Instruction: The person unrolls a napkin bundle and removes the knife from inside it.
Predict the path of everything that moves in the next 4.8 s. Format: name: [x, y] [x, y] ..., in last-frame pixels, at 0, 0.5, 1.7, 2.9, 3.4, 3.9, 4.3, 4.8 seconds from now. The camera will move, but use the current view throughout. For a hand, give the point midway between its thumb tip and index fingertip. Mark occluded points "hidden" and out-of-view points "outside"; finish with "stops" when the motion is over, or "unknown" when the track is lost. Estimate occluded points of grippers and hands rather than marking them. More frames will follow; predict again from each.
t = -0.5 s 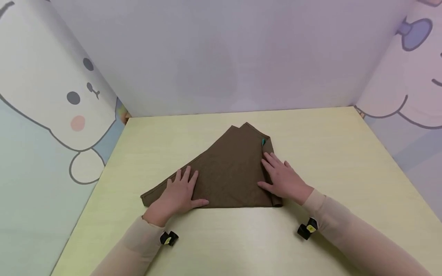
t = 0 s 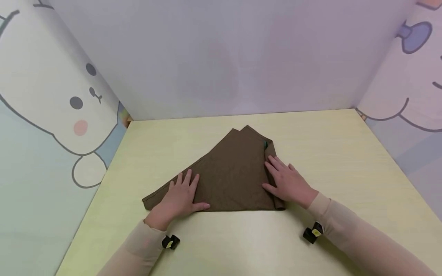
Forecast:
iridescent table knife: [266, 146] [268, 146] hidden [277, 152] stops
right hand: [266, 175] [271, 174] [276, 174] [289, 176] [293, 177] [284, 180] stops

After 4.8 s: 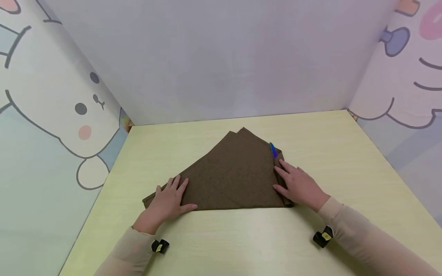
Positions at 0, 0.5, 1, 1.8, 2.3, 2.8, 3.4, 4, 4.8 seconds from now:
iridescent table knife: [274, 153] [276, 153] [276, 152] [278, 154] [279, 155] [282, 152] stops
right hand: [277, 178] [280, 178] [283, 176] [286, 176] [286, 175] [289, 175] [289, 174] [282, 175] [283, 175]

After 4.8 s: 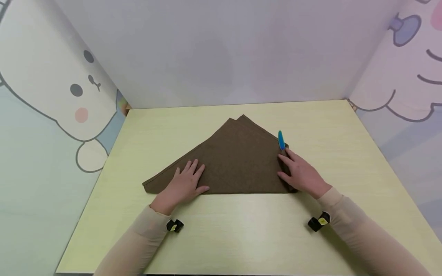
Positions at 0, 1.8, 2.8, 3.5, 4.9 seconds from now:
iridescent table knife: [282, 145] [287, 147] [291, 150] [291, 148] [296, 150]
right hand: [282, 165] [291, 165] [299, 165] [290, 170] [298, 168]

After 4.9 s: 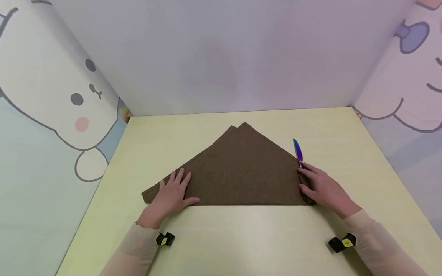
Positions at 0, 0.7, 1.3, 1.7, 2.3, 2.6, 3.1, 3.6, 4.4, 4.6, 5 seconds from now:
brown cloth napkin: [238, 170] [233, 172] stops
right hand: [302, 178] [300, 180] [301, 180] [301, 180] [301, 184] [298, 188] [301, 186] [306, 185] [312, 186] [313, 187] [306, 188]

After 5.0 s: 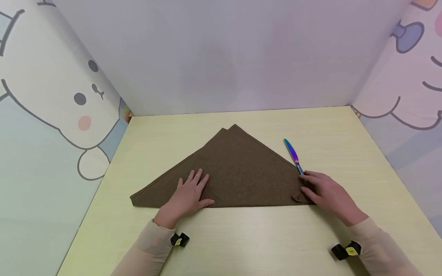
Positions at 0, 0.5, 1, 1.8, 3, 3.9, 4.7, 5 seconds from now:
right hand: [305, 185] [306, 190] [314, 191] [327, 192] [342, 200] [304, 181] [307, 178] [306, 178]

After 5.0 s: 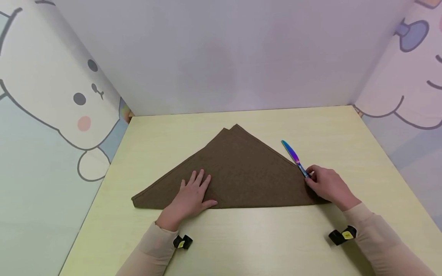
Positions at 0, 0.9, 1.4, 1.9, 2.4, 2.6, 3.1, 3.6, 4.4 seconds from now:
iridescent table knife: [300, 166] [302, 167] [302, 166] [300, 161] [301, 155] [305, 152] [312, 142] stops
right hand: [309, 178] [309, 175] [309, 173] [308, 169] [309, 162] [311, 157] [317, 148] stops

